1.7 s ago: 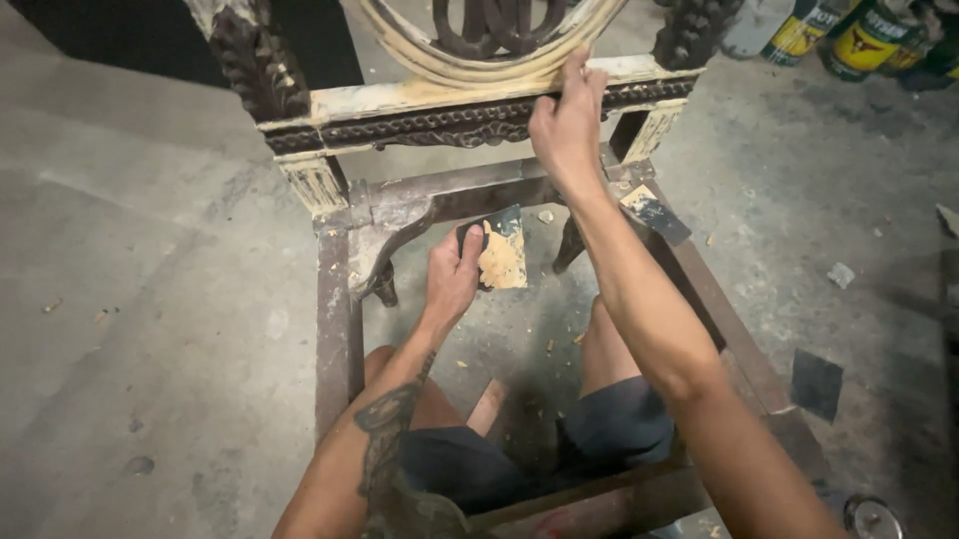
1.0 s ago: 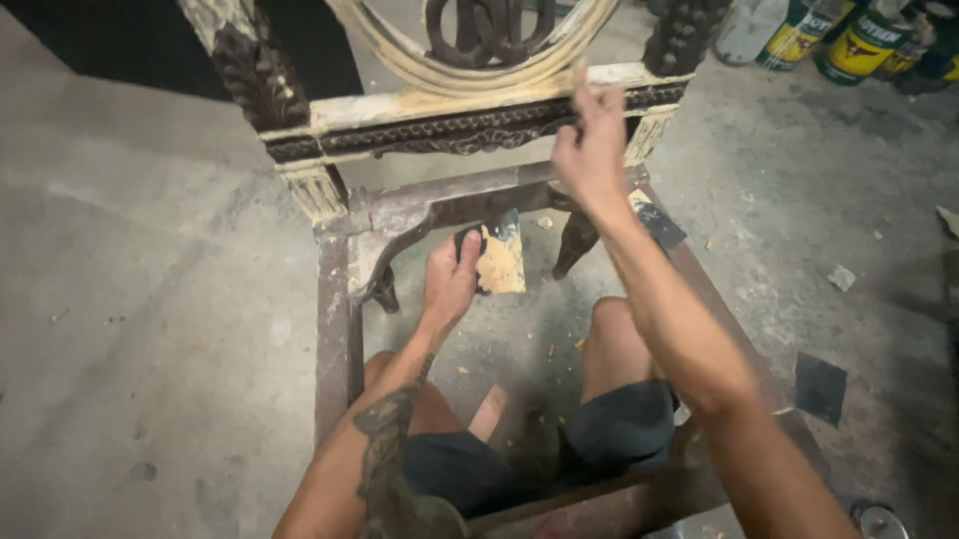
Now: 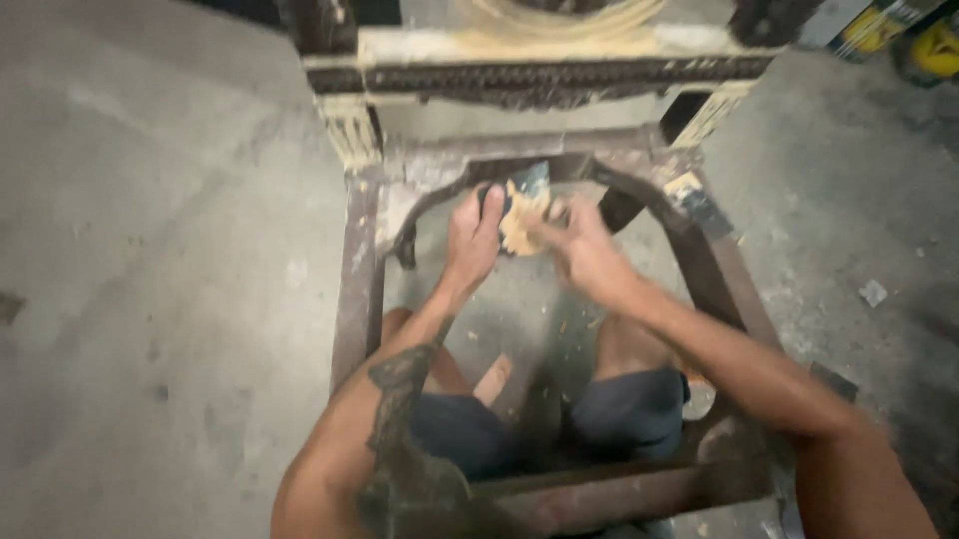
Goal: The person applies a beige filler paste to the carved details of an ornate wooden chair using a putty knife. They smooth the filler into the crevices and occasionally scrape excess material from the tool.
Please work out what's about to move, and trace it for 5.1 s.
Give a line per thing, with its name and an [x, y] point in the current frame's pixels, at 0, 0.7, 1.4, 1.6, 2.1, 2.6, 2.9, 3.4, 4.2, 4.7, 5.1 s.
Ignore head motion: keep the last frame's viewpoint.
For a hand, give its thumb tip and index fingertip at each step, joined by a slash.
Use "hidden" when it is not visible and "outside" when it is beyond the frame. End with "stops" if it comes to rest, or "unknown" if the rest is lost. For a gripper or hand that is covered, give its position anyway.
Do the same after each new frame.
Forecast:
putty knife loaded with beige filler: [521, 210] [530, 207] [535, 209] [535, 212] [539, 212] [538, 216] stops
left hand: [493, 189]/[506, 208] [498, 180]/[500, 207] [504, 184]/[501, 216] [506, 186]/[497, 219] [509, 187]/[499, 219] [511, 188]/[504, 220] [513, 190]/[508, 222] stops
right hand: [549, 221]/[549, 201] [784, 19]/outside outside [755, 44]/outside [670, 48]/outside [751, 37]/outside [722, 78]/[679, 8] [754, 32]/outside [787, 15]/outside outside unknown

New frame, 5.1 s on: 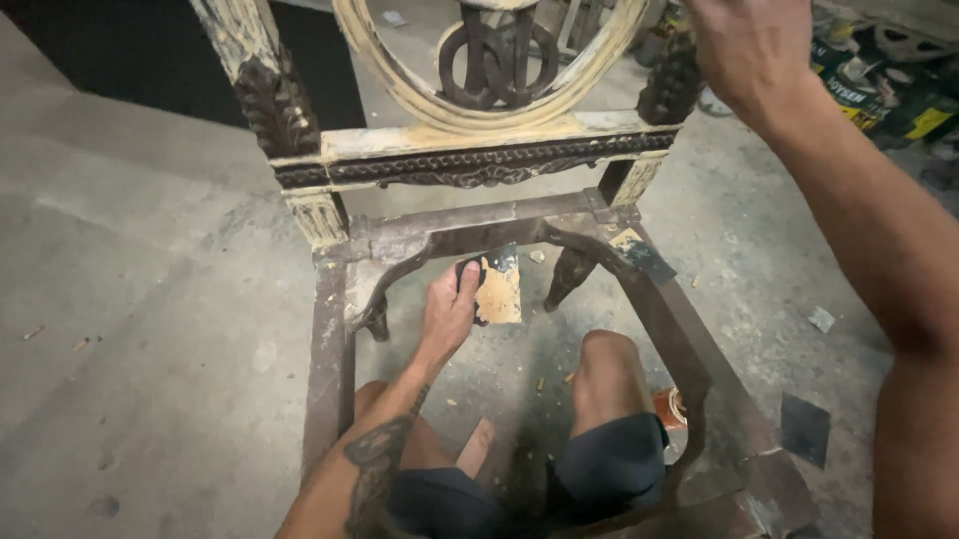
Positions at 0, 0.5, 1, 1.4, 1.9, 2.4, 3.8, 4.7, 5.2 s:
putty knife loaded with beige filler: [496, 287] [496, 288] [500, 288] [491, 279] [478, 271] [476, 269] [482, 265] [472, 264] [481, 274]
left hand: [474, 266]/[478, 290] [475, 264]/[475, 293] [477, 265]/[487, 283] [463, 254]/[479, 274] [439, 254]/[456, 274] [438, 243]/[427, 278] [448, 245]/[463, 262] [435, 246]/[452, 262] [449, 247]/[459, 264]

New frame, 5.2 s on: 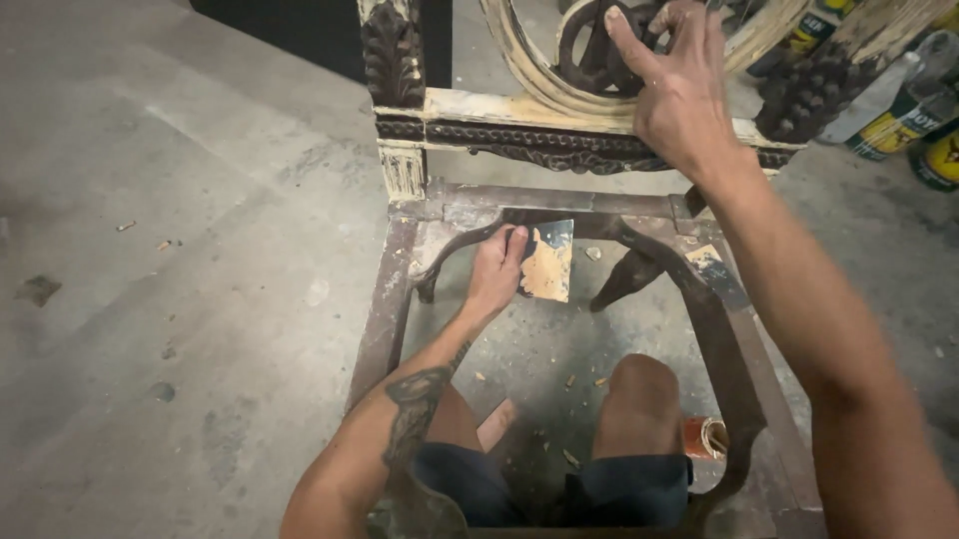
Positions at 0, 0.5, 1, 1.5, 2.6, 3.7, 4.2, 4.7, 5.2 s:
putty knife loaded with beige filler: [547, 262] [547, 264] [547, 267] [546, 269] [548, 273] [552, 280] [558, 287] stops
left hand: [521, 228]/[526, 247] [521, 230]/[530, 242] [524, 233]/[531, 248] [524, 234]/[529, 251] [526, 238]/[532, 259] [536, 246]/[544, 257] [545, 252]/[551, 262] [545, 253]/[550, 257] [550, 255]/[548, 272]
right hand: [674, 74]/[605, 10] [649, 88]/[600, 60] [671, 48]/outside [649, 76]/[597, 48] [630, 89]/[590, 69] [628, 115]/[584, 79] [628, 124]/[579, 76] [639, 93]/[588, 71] [617, 130]/[595, 51]

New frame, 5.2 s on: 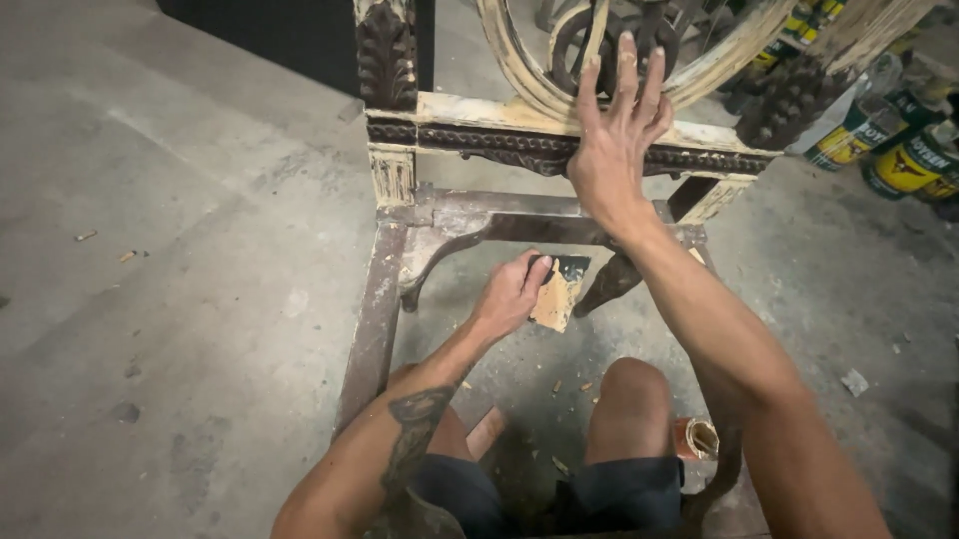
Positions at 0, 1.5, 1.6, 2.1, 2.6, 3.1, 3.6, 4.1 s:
putty knife loaded with beige filler: [559, 292] [556, 292] [556, 291] [557, 295] [557, 294] [550, 274] [550, 272] [544, 264]
left hand: [547, 260]/[544, 278] [545, 259]/[544, 275] [545, 259]/[544, 274] [547, 262]/[544, 278] [547, 260]/[549, 265] [524, 246]/[528, 258] [520, 246]/[536, 261] [512, 241]/[524, 252]
right hand: [610, 137]/[594, 58] [650, 71]/outside [665, 56]/outside [660, 89]/[603, 34] [646, 67]/[594, 22] [653, 205]/[620, 169] [584, 320]/[547, 278] [580, 317]/[550, 288]

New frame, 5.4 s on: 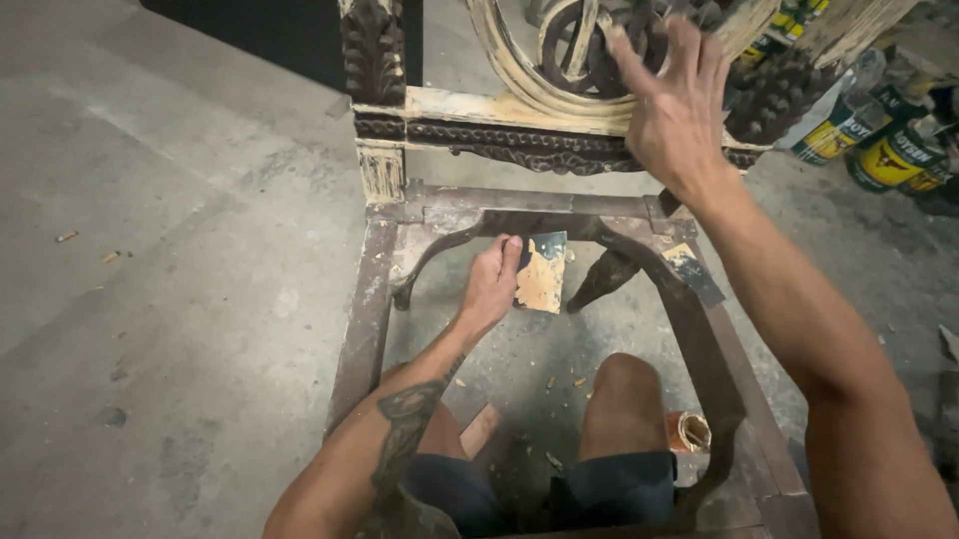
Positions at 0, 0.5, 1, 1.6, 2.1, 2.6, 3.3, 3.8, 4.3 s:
putty knife loaded with beige filler: [541, 273] [539, 273] [541, 277] [541, 278] [540, 280] [542, 282] [544, 284] [539, 283] [260, 259]
left hand: [517, 239]/[526, 249] [516, 240]/[523, 257] [518, 242]/[522, 262] [517, 244]/[523, 252] [518, 244]/[522, 254] [521, 246]/[528, 263] [524, 250]/[531, 262] [518, 248]/[526, 257] [183, 271]/[216, 269]
right hand: [666, 83]/[621, 34] [654, 98]/outside [652, 100]/[605, 21] [652, 123]/[615, 68] [657, 112]/[613, 64] [659, 105]/[617, 51] [630, 111]/[602, 75] [657, 125]/[621, 90] [698, 63]/[678, 22]

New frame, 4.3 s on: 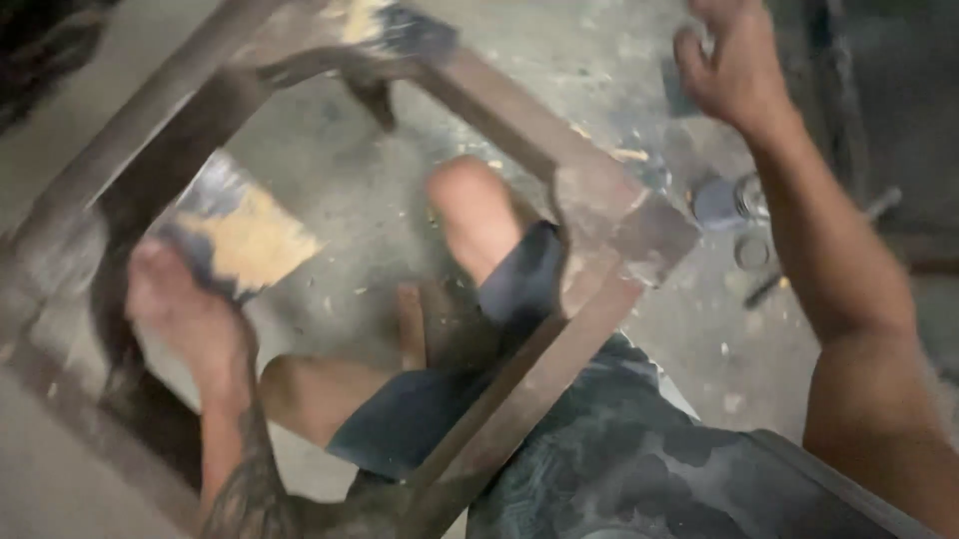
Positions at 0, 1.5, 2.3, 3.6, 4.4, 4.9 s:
putty knife loaded with beige filler: [240, 232] [749, 372] [764, 363] [806, 320] [470, 243] [477, 244]
long wooden stir stick: hidden [822, 471] [842, 470] [697, 433] hidden hidden
left hand: [157, 243]/[192, 242] [753, 359]/[754, 348] [762, 344]/[765, 344] [782, 298]/[784, 270] [440, 233]/[428, 212] [448, 232]/[433, 212]
right hand: [687, 39]/outside [854, 486]/[836, 484] [874, 503]/[876, 499] [699, 438]/[700, 442] [582, 303]/[564, 259] [528, 292]/[507, 255]

